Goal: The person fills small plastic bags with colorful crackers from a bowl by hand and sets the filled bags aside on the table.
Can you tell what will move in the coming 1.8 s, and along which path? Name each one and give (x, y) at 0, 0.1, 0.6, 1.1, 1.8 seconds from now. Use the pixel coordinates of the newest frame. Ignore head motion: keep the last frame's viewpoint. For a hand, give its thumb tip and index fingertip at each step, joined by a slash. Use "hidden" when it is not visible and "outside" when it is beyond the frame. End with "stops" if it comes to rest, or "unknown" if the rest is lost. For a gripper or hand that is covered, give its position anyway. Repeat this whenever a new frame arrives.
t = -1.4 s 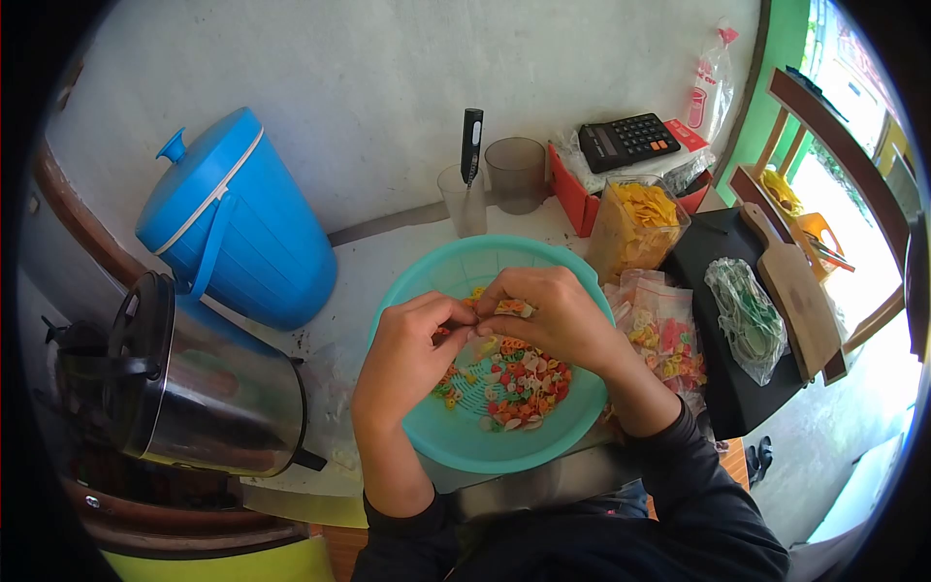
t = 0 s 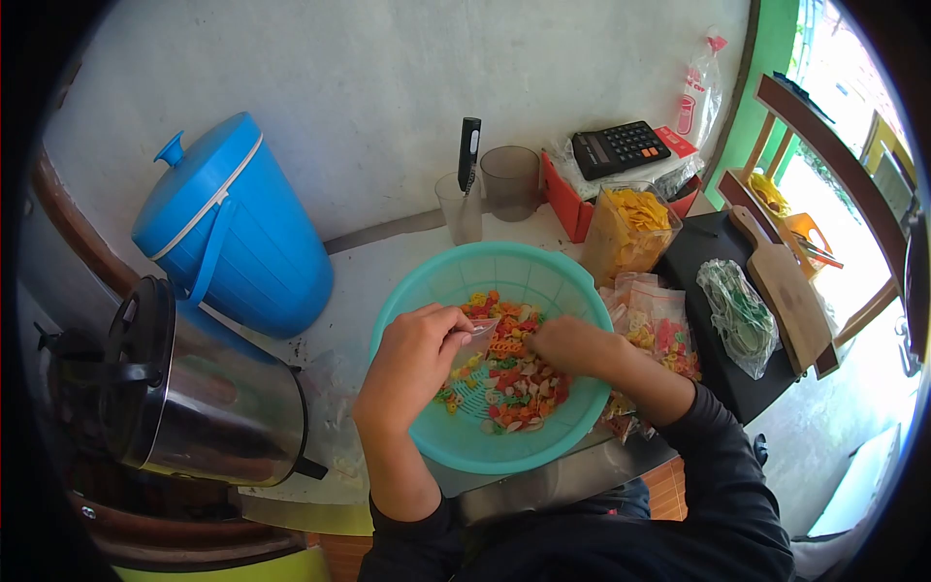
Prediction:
small clear plastic zip bag: (474, 340) (472, 342) (485, 349) (498, 349) (490, 355)
handful of colorful crackers: hidden (528, 371) (548, 324) (530, 316) (516, 336)
left hand: (465, 335)/(462, 325) (462, 335)/(460, 326) (470, 343)/(471, 332) (487, 344)/(488, 331) (486, 330)/(484, 320)
right hand: (551, 361)/(541, 355) (544, 380)/(534, 375) (538, 332)/(521, 317) (518, 336)/(511, 320) (519, 338)/(511, 325)

